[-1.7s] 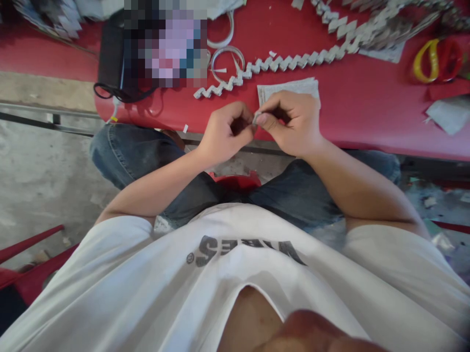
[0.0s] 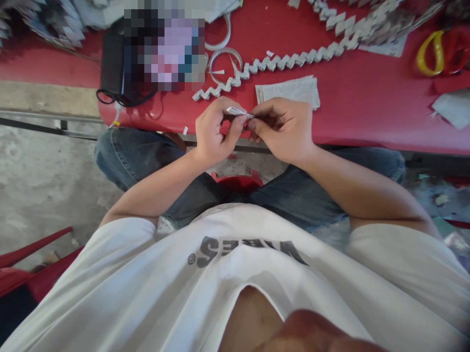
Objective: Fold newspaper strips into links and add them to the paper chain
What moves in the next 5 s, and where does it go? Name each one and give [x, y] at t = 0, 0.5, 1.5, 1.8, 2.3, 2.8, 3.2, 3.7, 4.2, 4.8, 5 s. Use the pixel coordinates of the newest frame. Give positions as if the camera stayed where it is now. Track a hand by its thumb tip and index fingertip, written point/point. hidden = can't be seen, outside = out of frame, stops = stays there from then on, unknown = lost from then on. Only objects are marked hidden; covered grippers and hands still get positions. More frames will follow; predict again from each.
folded newspaper strip link: [239, 113] [240, 111] [244, 124] [248, 122] [249, 121] [249, 131] [251, 127] [256, 116] [256, 117] [256, 119] [257, 122]
zigzag newspaper chain: [291, 61] [291, 61] [291, 61] [291, 61] [291, 61] [291, 61] [291, 61] [293, 59] [305, 57] [302, 63] [302, 62]
left hand: [240, 119]/[246, 116] [240, 117]/[245, 111] [241, 126]/[248, 120] [242, 125]/[243, 118] [243, 123]/[246, 123] [247, 127]/[241, 127] [250, 127]/[236, 127] [216, 107]/[213, 95] [231, 116]/[230, 112] [242, 117]/[234, 119] [243, 119]/[237, 111]
right hand: [244, 120]/[247, 123] [244, 123]/[254, 128] [242, 123]/[255, 132] [241, 131]/[251, 133] [250, 123]/[248, 126] [250, 136]/[255, 140] [250, 133]/[258, 137] [252, 125]/[269, 128] [243, 126]/[237, 107] [250, 125]/[236, 105] [253, 127]/[247, 113]

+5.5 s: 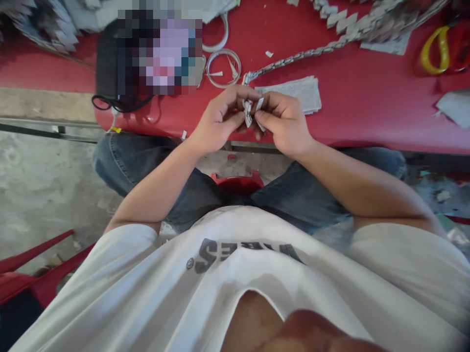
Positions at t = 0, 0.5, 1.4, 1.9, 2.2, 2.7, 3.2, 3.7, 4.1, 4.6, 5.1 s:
folded newspaper strip link: [259, 110] [254, 111] [256, 94] [252, 109] [252, 107] [256, 108] [259, 114] stops
zigzag newspaper chain: [291, 60] [282, 52] [276, 56] [271, 52] [271, 51] [271, 48] [270, 46] [270, 52] [271, 51] stops
left hand: [253, 114]/[250, 96] [249, 93]/[242, 86] [248, 99]/[241, 91] [242, 95]/[236, 74] [242, 92]/[233, 80] [239, 108]/[235, 92] [241, 110]/[244, 104] [244, 109]/[248, 104] [244, 110]/[250, 105] [240, 112]/[247, 108] [240, 115]/[251, 107]
right hand: [249, 107]/[254, 116] [245, 111]/[261, 105] [253, 113]/[258, 110] [249, 123]/[253, 107] [248, 122]/[254, 115] [249, 109]/[262, 121] [256, 101]/[263, 119] [254, 97]/[267, 123] [255, 105]/[271, 125] [253, 102]/[268, 116] [255, 106]/[275, 123]

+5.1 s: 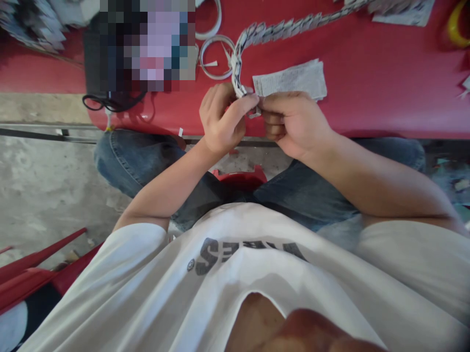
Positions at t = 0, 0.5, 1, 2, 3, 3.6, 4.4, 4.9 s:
folded newspaper strip link: [256, 109] [257, 109] [254, 111] [257, 112] [258, 118] [256, 107] [262, 108] [260, 109]
zigzag newspaper chain: [272, 31] [270, 36] [267, 37] [279, 43] [301, 56] [283, 47] [279, 55] [276, 55]
left hand: [237, 108]/[249, 98] [237, 108]/[248, 93] [241, 105]/[250, 92] [244, 128]/[249, 103] [249, 138]/[254, 130] [240, 127]/[242, 111] [251, 125]/[253, 108] [247, 113]/[254, 104]
right hand: [251, 98]/[274, 116] [255, 83]/[276, 111] [254, 94]/[260, 109] [272, 68]/[266, 103] [250, 98]/[268, 116] [249, 108]/[266, 116] [254, 115]/[262, 124] [257, 116]/[264, 127]

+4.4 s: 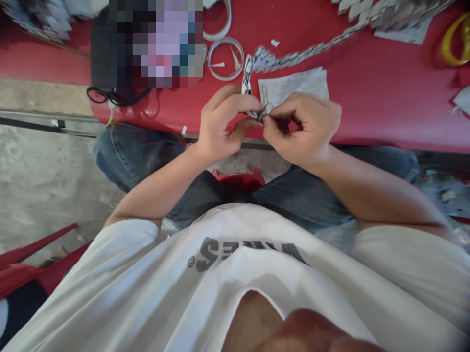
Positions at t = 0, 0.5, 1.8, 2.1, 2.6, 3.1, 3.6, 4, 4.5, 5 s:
folded newspaper strip link: [267, 110] [265, 111] [262, 97] [261, 98] [262, 99] [261, 102] [260, 110] [258, 111] [258, 115] [256, 108]
left hand: [256, 126]/[258, 110] [253, 115]/[260, 106] [260, 117]/[261, 104] [262, 123]/[261, 104] [262, 120]/[258, 100] [261, 119]/[256, 99] [259, 118]/[259, 99] [259, 116]/[258, 101] [256, 109]/[258, 104] [247, 102]/[248, 91]
right hand: [260, 117]/[267, 126] [263, 117]/[268, 129] [259, 113]/[262, 115] [259, 117]/[264, 113] [252, 116]/[262, 111] [258, 111]/[259, 113] [255, 113]/[257, 116] [255, 118]/[258, 121] [258, 121]/[263, 126] [259, 103]/[257, 105]

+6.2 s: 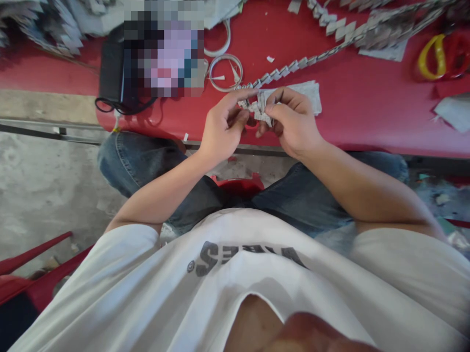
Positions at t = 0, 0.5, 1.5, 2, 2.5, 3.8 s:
folded newspaper strip link: [263, 110] [271, 113] [270, 117] [277, 127] hidden hidden
zigzag newspaper chain: [284, 71] [288, 73] [293, 76] [293, 79] [291, 84] [297, 83]
left hand: [249, 116]/[254, 96] [254, 121]/[252, 110] [250, 128]/[259, 111] [255, 131]/[258, 127] [251, 139]/[260, 128] [255, 141]/[259, 129]
right hand: [261, 107]/[268, 111] [272, 98]/[265, 108] [263, 125]/[255, 105] [268, 129]/[260, 124] [280, 133]/[262, 128] [272, 133]/[264, 127]

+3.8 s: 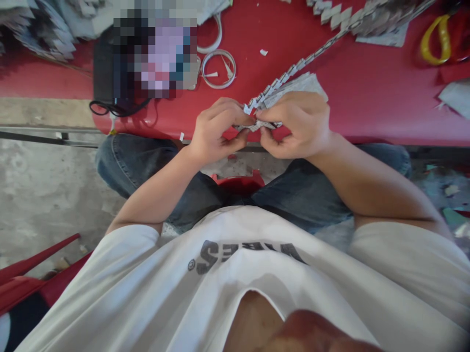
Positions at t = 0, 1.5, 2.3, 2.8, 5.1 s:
zigzag newspaper chain: [288, 75] [304, 58] [248, 74] [258, 66] [308, 31]
stack of flat newspaper strips: [297, 89] [297, 89] [297, 89] [297, 89] [283, 98]
left hand: [248, 138]/[252, 125] [248, 111]/[242, 105] [178, 93]/[154, 85] [159, 63]/[141, 34] [238, 106]/[241, 109]
right hand: [265, 128]/[256, 123] [260, 104]/[247, 76] [271, 66]/[262, 48] [330, 28]/[351, 8] [296, 106]/[287, 115]

